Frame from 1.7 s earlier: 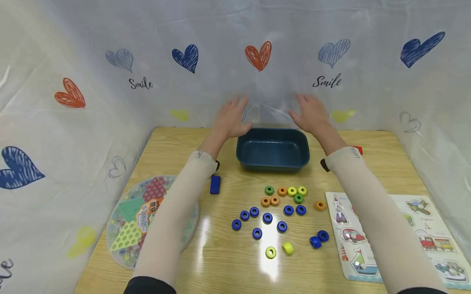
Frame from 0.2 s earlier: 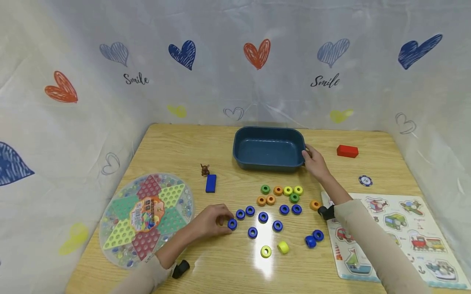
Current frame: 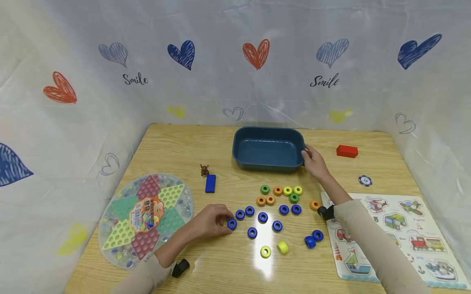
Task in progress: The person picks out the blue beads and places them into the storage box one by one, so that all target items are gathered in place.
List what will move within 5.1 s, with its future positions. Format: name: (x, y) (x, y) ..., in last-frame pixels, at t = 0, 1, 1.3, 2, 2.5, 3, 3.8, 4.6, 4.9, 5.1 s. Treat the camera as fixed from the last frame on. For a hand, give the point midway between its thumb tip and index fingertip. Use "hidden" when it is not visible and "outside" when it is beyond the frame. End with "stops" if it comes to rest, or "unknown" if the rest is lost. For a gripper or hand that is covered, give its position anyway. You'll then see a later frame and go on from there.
blue ring bead: (232, 225) (254, 144) stops
blue ring bead: (240, 215) (240, 215) (240, 215) (240, 215) (240, 215) (240, 215) (251, 181) (257, 154) stops
left hand: (231, 226) (254, 146) (252, 145) (253, 145) (244, 184) (241, 217) (251, 184) (257, 154) stops

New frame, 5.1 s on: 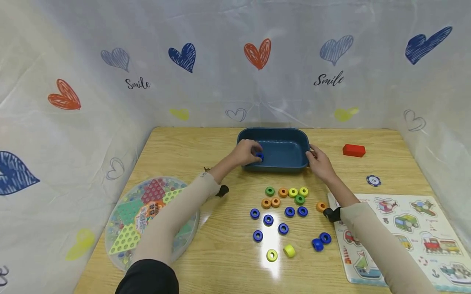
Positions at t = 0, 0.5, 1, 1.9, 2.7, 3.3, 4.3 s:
blue ring bead: (255, 214) (255, 214) (255, 215) (268, 149) stops
blue ring bead: (258, 236) (258, 236) (258, 236) (258, 236) (258, 236) (258, 236) (263, 211)
left hand: (260, 156) (257, 188) (256, 217) (269, 151) (270, 147) (261, 211) (264, 215)

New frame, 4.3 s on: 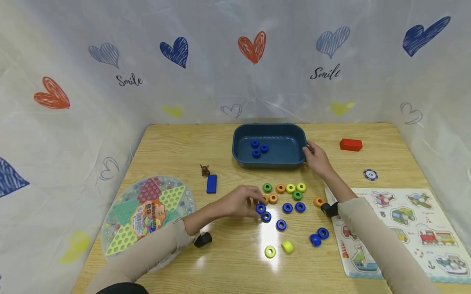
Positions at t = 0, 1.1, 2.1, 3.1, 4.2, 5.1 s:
blue ring bead: (261, 208) (266, 139) stops
blue ring bead: (266, 217) (266, 217) (266, 217) (274, 183) (272, 147) (271, 148)
left hand: (262, 212) (266, 139) (267, 208) (274, 186) (266, 142) (235, 142)
right hand: (304, 143) (303, 144) (304, 144) (303, 144) (304, 144) (293, 165)

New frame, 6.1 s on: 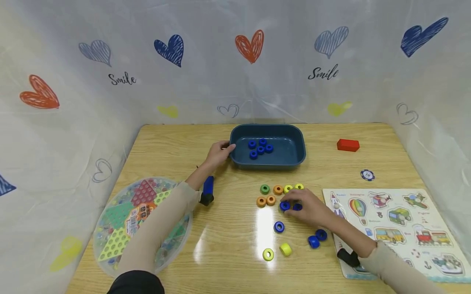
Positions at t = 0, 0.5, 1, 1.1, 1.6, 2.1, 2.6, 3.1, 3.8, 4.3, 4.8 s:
blue ring bead: (285, 206) (277, 152) (279, 141) stops
blue ring bead: (279, 227) (279, 227) (279, 227) (279, 227) (279, 227) (279, 227) (280, 232) (277, 205) (277, 147) (277, 152) (277, 152)
right hand: (281, 208) (274, 155) (276, 141) (278, 142) (278, 153) (272, 216) (277, 236) (273, 207) (274, 148) (277, 148) (285, 172)

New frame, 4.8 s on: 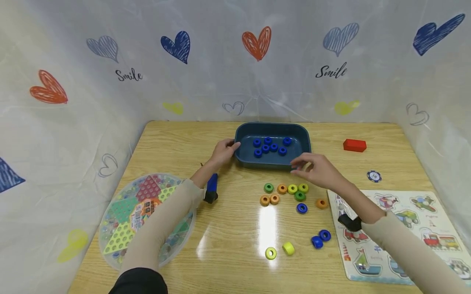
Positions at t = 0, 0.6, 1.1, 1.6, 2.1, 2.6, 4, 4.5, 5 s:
blue ring bead: (302, 208) (303, 213) (301, 207) (287, 160) (276, 148) (271, 158) stops
blue ring bead: (317, 242) (317, 242) (317, 242) (317, 242) (317, 242) (317, 242) (311, 236) (288, 168) (283, 144)
right hand: (290, 171) (298, 217) (295, 210) (282, 162) (272, 151) (276, 152) (308, 239) (285, 172) (281, 145)

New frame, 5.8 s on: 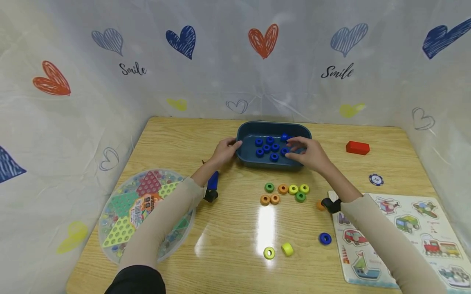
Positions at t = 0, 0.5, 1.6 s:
blue ring bead: (325, 238) (325, 238) (306, 202)
right hand: (285, 149) (307, 215) (302, 205)

